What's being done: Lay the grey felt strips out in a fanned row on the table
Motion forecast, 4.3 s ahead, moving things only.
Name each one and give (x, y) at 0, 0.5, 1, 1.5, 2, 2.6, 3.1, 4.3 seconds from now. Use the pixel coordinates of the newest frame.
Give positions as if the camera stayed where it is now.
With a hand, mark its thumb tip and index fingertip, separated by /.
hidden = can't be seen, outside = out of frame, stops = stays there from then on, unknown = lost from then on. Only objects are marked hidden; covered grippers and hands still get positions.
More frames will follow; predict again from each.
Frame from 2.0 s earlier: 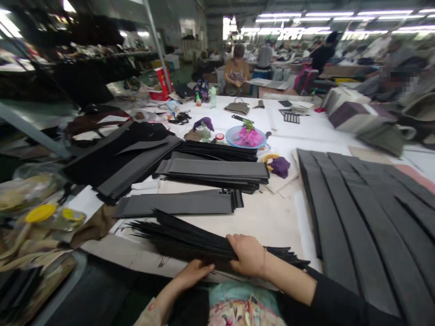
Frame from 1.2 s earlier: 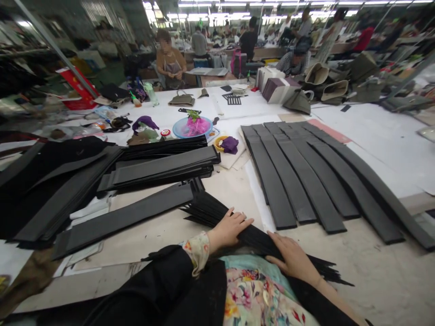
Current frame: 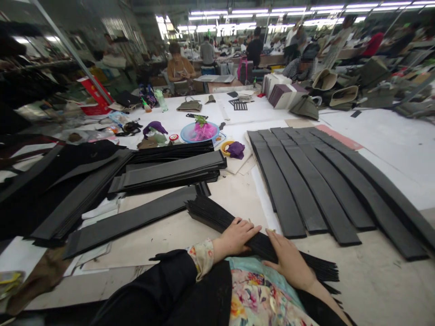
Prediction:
stack of grey felt strips: (262, 244) (266, 250) (269, 250) (277, 252) (284, 257) (285, 257) (280, 251) (285, 257)
left hand: (250, 249)/(259, 226) (201, 221)/(198, 201) (206, 219)/(198, 202) (223, 198)/(240, 207) (245, 208)/(243, 204) (245, 213)/(248, 215) unknown
right hand: (273, 253)/(273, 229) (279, 259)/(276, 239) (273, 258)/(272, 239) (300, 278)/(287, 241) (306, 258)/(289, 250) (312, 274)/(288, 253) (295, 256)/(294, 240) (263, 251)/(266, 228)

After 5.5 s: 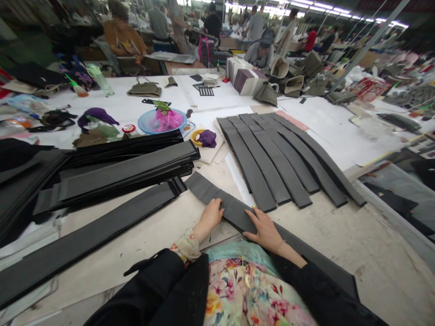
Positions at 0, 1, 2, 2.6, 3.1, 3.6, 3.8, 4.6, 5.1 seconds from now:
left hand: (222, 210)/(223, 204) (217, 203)/(215, 205) (218, 201)/(218, 204) (216, 201)/(216, 198) (218, 199)/(217, 203) (218, 201)/(215, 196) (216, 199)/(214, 200) (211, 197)/(210, 199) (209, 196)/(207, 192)

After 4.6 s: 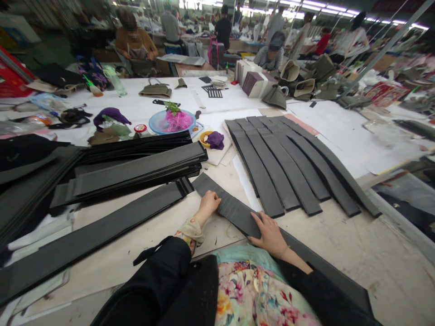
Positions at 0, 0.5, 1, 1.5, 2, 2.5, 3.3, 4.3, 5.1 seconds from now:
left hand: (219, 199)/(218, 202) (216, 198)/(215, 194) (215, 194)/(215, 197) (218, 198)/(217, 200) (218, 201)/(219, 201) (217, 199)/(213, 197) (217, 200)/(217, 201) (212, 195)/(211, 195) (214, 188)/(210, 190)

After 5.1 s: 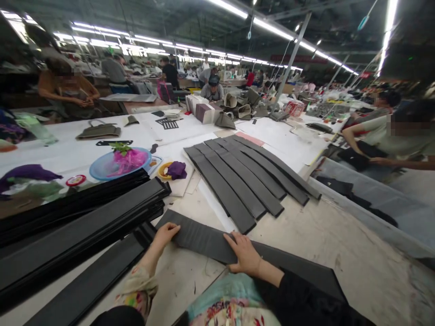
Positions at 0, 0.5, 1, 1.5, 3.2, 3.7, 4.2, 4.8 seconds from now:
stack of grey felt strips: (245, 255) (248, 258) (213, 231) (213, 231) (213, 231) (213, 231) (213, 231) (231, 266)
small batch of grey felt strips: hidden hidden (238, 256) (255, 258) (235, 197) (235, 197) (232, 195) (233, 200)
left hand: (182, 225)/(178, 228) (209, 247)/(210, 242) (215, 251)/(211, 242) (225, 252)/(223, 248) unknown
right hand: (231, 270)/(225, 235) (231, 267)/(227, 236) (246, 245)/(243, 241) (256, 248)/(257, 251) (245, 202)/(246, 206) (244, 202)/(247, 205) (242, 206)/(235, 202) (238, 209)/(235, 203)

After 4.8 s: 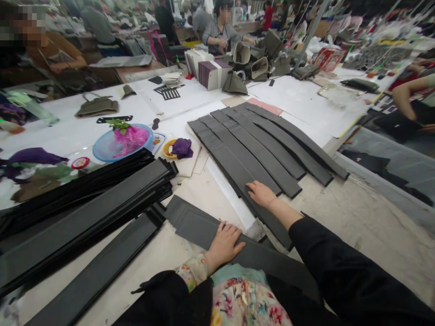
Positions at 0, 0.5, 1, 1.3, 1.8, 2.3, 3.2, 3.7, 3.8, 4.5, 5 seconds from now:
stack of grey felt strips: (241, 250) (233, 254) (238, 250) (244, 258) (247, 242) (245, 243) (249, 242) stops
left hand: (246, 243)/(243, 234) (238, 244)/(241, 237) (206, 244)/(214, 259) (194, 224)/(210, 224) (213, 228)/(215, 225) (199, 232)/(201, 225) (200, 230)/(199, 228) (197, 230)/(196, 232) (196, 230)/(195, 228) (193, 225)/(192, 228) (183, 223)/(181, 223)
right hand: (250, 192)/(246, 185) (246, 248)/(246, 244) (252, 257)/(246, 240) (272, 267)/(254, 248) (240, 250)/(235, 224) (227, 249)/(222, 223) (229, 249)/(224, 224) (227, 246)/(222, 222) stops

